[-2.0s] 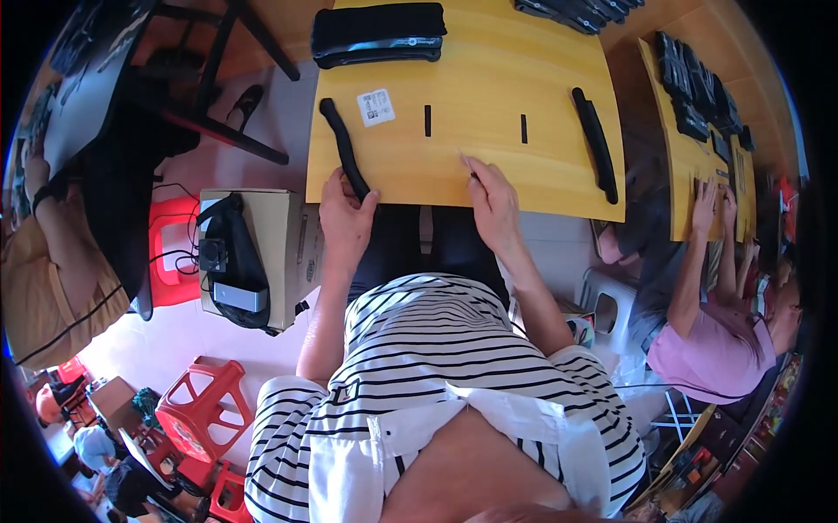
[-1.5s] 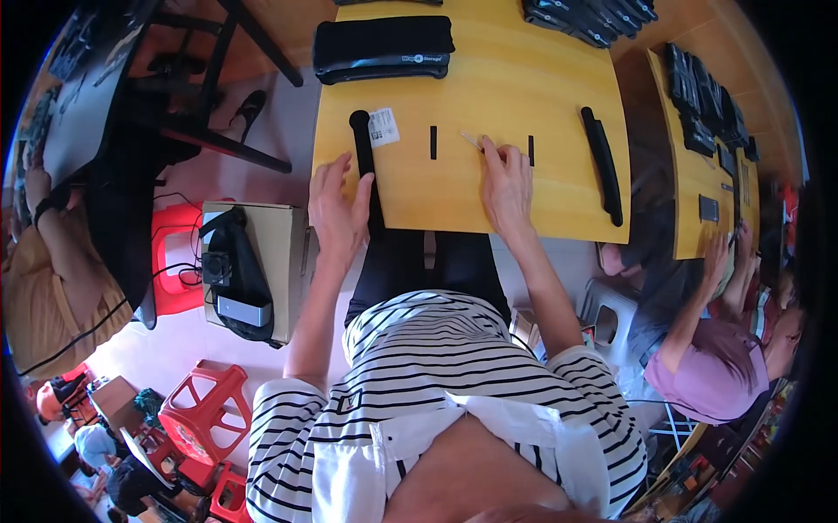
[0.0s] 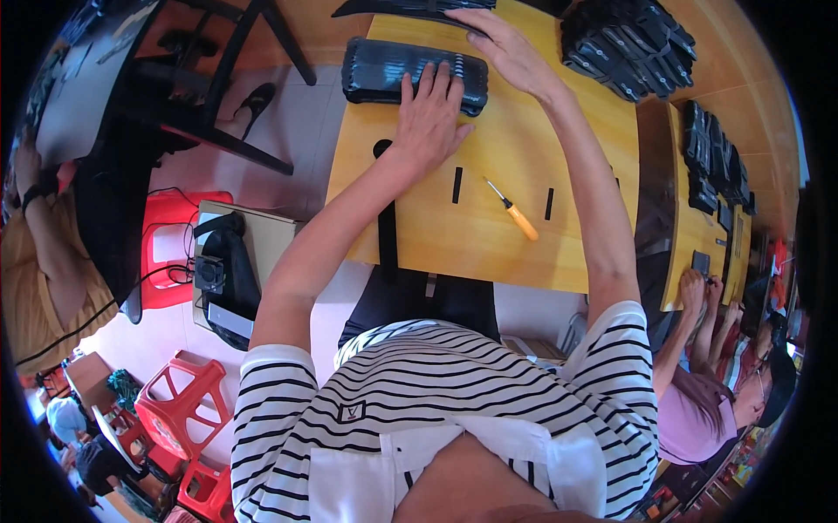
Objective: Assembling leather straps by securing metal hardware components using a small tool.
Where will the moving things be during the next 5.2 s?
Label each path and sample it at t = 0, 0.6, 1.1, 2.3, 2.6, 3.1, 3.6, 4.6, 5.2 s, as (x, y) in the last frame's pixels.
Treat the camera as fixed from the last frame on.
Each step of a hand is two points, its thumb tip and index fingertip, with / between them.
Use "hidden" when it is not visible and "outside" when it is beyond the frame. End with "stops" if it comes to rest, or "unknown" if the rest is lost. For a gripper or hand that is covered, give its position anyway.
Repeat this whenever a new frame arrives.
bundle of black straps: (388, 220) (388, 220) (388, 220) (388, 220) (388, 220) (388, 220) (376, 207) (395, 281) (383, 280)
orange-handled screwdriver: (513, 212) (513, 212) (513, 212) (513, 212) (513, 212) (513, 212) (510, 207) (479, 323) (490, 316)
black fabric sheet with logo: (409, 7) (401, 59) (400, 62) (416, 71) (421, 73) (434, 73) (421, 95) stops
left hand: (466, 123)/(457, 77) (455, 123)/(454, 80) (428, 118)/(435, 87) (422, 62)/(421, 37) (423, 63)/(420, 37) (384, 104)/(364, 72) (382, 215)/(360, 206) (422, 280)/(432, 251) (422, 280)/(427, 247)
right hand: (472, 36)/(452, 14) (458, 76)/(438, 50) (449, 79)/(437, 50) (435, 67)/(448, 46) (434, 67)/(449, 46) (499, 79)/(512, 59) (511, 214)/(519, 203) (457, 306)/(462, 283) (483, 315)/(471, 290)

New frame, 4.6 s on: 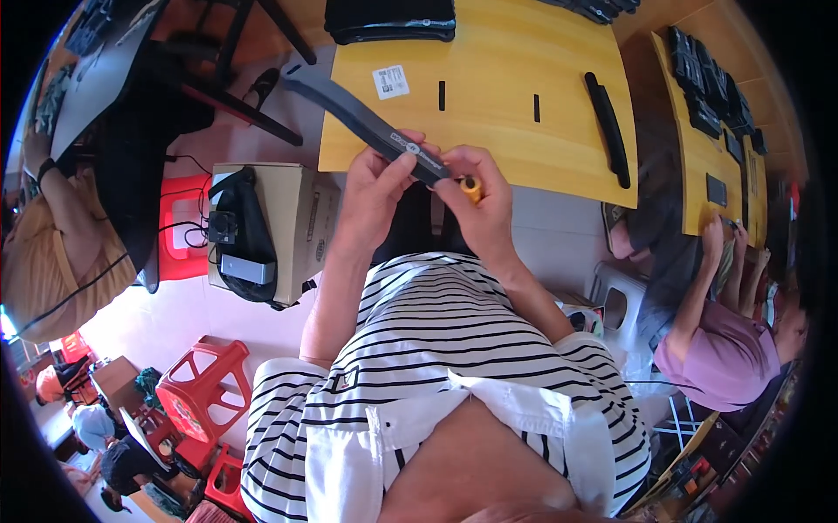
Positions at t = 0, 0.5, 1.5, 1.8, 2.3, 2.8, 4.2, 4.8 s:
bundle of black straps: (368, 124) (355, 118) (330, 126) (323, 175) (323, 177) (373, 114) (406, 129) (425, 140)
orange-handled screwdriver: (469, 187) (478, 178) (454, 189) (449, 180) (455, 172) (462, 181) (478, 207) (492, 191)
left hand: (406, 152)/(415, 132) (403, 146)/(408, 124) (415, 155)/(402, 126) (426, 158)/(411, 133) (425, 154)/(411, 129) (413, 149)/(418, 135) (433, 174)/(440, 165) (445, 179)/(449, 171)
right hand: (445, 176)/(447, 155) (474, 184)/(458, 163) (455, 196)/(445, 152) (448, 187)/(440, 145) (456, 174)/(446, 136) (461, 187)/(440, 158) (477, 197)/(452, 173) (456, 215)/(462, 193)

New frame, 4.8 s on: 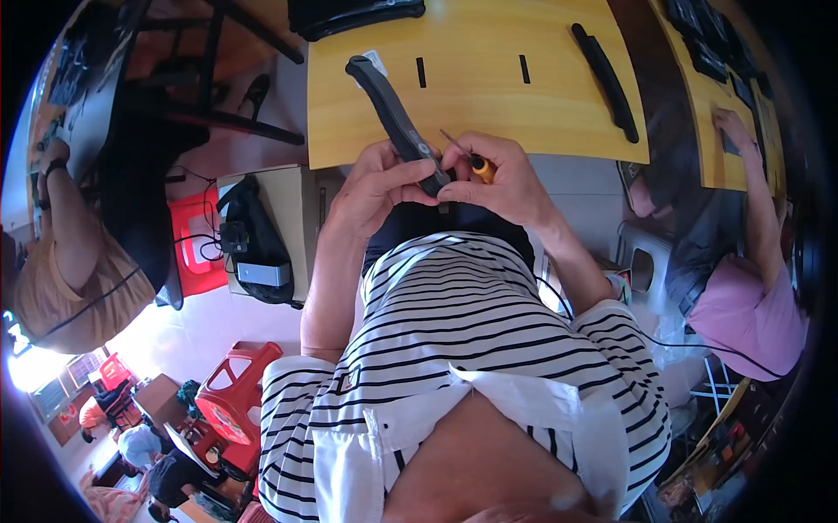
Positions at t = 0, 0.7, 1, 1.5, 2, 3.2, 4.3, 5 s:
bundle of black straps: (397, 122) (392, 120) (406, 127) (400, 124) (386, 120) (317, 170) (377, 121) (395, 117)
orange-handled screwdriver: (478, 163) (468, 159) (475, 143) (479, 153) (471, 142) hidden hidden (478, 190)
left hand: (426, 158)/(434, 148) (425, 159)/(434, 151) (436, 165)/(446, 161) (433, 158)/(443, 153) (425, 149)/(435, 143) (423, 143)/(397, 120) (405, 149)/(419, 139) (426, 160)/(432, 141)
right hand: (446, 193)/(449, 170) (444, 182)/(442, 170) (447, 164)/(446, 152) (451, 183)/(450, 161) (459, 158)/(441, 148) (457, 167)/(442, 124) (465, 182)/(429, 152) (466, 180)/(436, 155)

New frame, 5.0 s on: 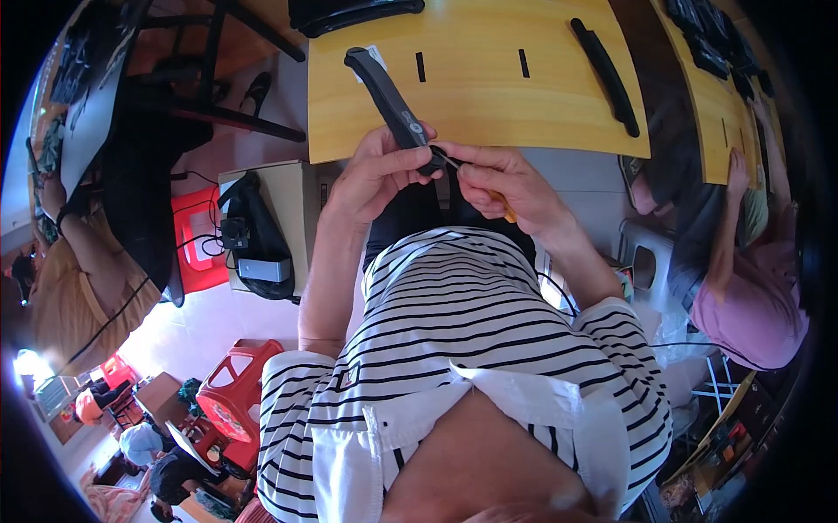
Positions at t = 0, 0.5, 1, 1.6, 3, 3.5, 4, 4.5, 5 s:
bundle of black straps: (394, 109) (418, 115) (448, 141) (464, 149) (383, 173) (365, 111) (367, 90) stops
orange-handled screwdriver: (478, 182) (485, 172) (493, 177) (504, 184) (660, 47) (648, 65) (620, 120) (567, 128) (560, 95)
single black strap with logo: hidden hidden hidden hidden outside (572, 11) (505, 68) (455, 90) (467, 62)
left hand: (425, 151)/(431, 133) (437, 164)/(442, 154) (453, 206)/(468, 175) (442, 183)/(470, 189) (355, 178)/(402, 187) (370, 117)/(362, 111) (506, 167)/(518, 163) (465, 90)/(491, 92) (408, 67)/(414, 66)
right hand: (465, 171)/(435, 147) (457, 178)/(453, 163) (464, 201)/(476, 217) (489, 168)/(511, 181) (679, 20)/(682, 34) (626, 45)/(627, 37) (588, 93)/(583, 69) (543, 112)/(534, 106) (533, 79)/(531, 84)

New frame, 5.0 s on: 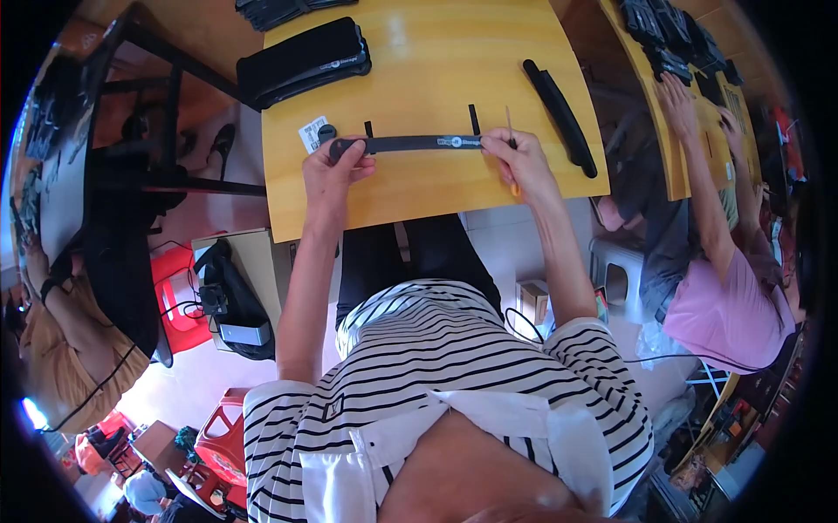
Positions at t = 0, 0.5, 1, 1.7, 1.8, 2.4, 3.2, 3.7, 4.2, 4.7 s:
bundle of black straps: (327, 135) (327, 135) (327, 135) (327, 135) (327, 135) (327, 135) (330, 203) (335, 215) (300, 209) (292, 209)
orange-handled screwdriver: (512, 150) (503, 98) (499, 94) (495, 94) (494, 95) (495, 93) (409, 234) (406, 239) stops
single black strap with logo: (411, 143) (416, 109) (416, 108) (417, 110) (415, 111) (414, 109) (409, 115) stops
left hand: (357, 142)/(364, 139) (368, 110)/(366, 112) (368, 111)/(362, 112) (365, 114)/(356, 113) (363, 114)/(353, 110) (348, 118)/(340, 100) (332, 192)/(336, 191) (348, 209)/(368, 205) (325, 201)/(342, 196) (318, 199)/(333, 191)
right hand: (483, 138)/(482, 142) (474, 102)/(480, 109) (474, 101)/(481, 106) (472, 101)/(481, 105) (471, 102)/(481, 104) (470, 100)/(478, 103) (391, 223)/(383, 212) (383, 231)/(375, 216) (410, 244)/(392, 207) (409, 250)/(390, 208)

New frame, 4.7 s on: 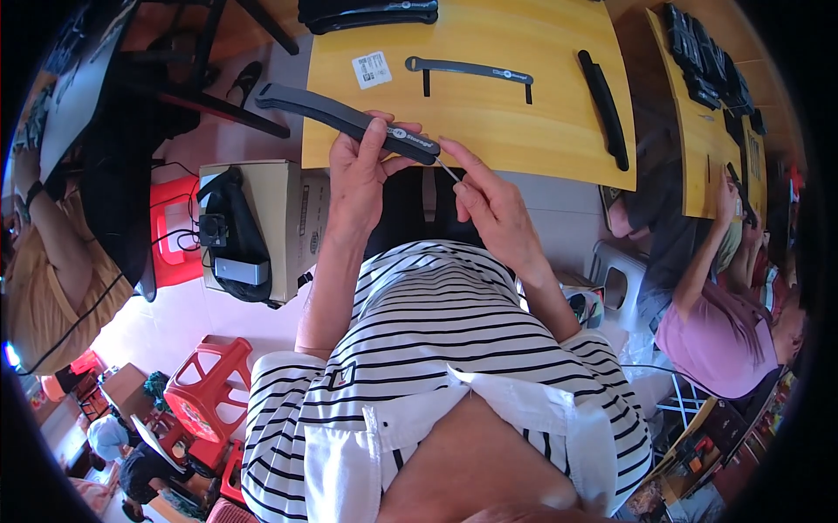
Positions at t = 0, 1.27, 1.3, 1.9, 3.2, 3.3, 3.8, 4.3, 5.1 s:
bundle of black straps: (348, 120) (357, 118) (357, 118) (357, 117) (357, 119) (366, 119) (388, 131) (382, 128) (360, 123)
orange-handled screwdriver: (458, 180) (456, 181) (456, 181) (457, 183) (459, 181) (459, 182) (483, 192) (480, 188) (464, 185)
left hand: (376, 118)/(390, 117) (420, 142)/(402, 130) (420, 142)/(402, 130) (424, 146)/(403, 136) (412, 146)/(406, 126) (409, 146)/(409, 130) (412, 140)/(423, 137) (422, 141)/(422, 135) (436, 153)/(417, 138)
right hand: (460, 191)/(448, 144) (465, 188)/(444, 150) (464, 189)/(443, 150) (463, 189)/(442, 152) (462, 185)/(449, 153) (462, 188)/(449, 158) (475, 192)/(459, 162) (479, 194)/(457, 156) (475, 195)/(456, 163)

